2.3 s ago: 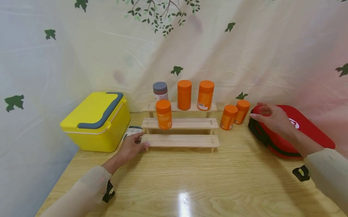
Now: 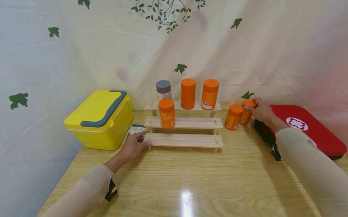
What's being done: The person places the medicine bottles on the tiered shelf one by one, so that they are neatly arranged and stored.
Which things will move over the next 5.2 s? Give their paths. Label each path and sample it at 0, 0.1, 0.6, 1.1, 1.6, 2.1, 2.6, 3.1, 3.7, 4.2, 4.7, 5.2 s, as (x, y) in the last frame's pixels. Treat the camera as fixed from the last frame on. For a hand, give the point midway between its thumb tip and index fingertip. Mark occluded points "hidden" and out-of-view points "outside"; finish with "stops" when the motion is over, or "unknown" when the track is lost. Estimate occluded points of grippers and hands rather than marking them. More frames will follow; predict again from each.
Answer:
orange medicine bottle: (247, 112) (247, 111) (254, 105) (260, 100) (251, 100) (225, 104) (210, 109) (195, 112) (191, 113) stops
right hand: (248, 103) (248, 103) (258, 97) (265, 91) (254, 91) (229, 95) (211, 101) (195, 104) (190, 105) (189, 104) (193, 102) (232, 105)

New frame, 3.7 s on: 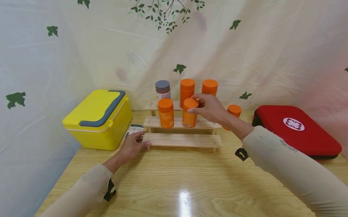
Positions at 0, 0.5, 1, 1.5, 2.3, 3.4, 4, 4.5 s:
right hand: (190, 105) (189, 104) (193, 102) (231, 105) (250, 113) (235, 110) stops

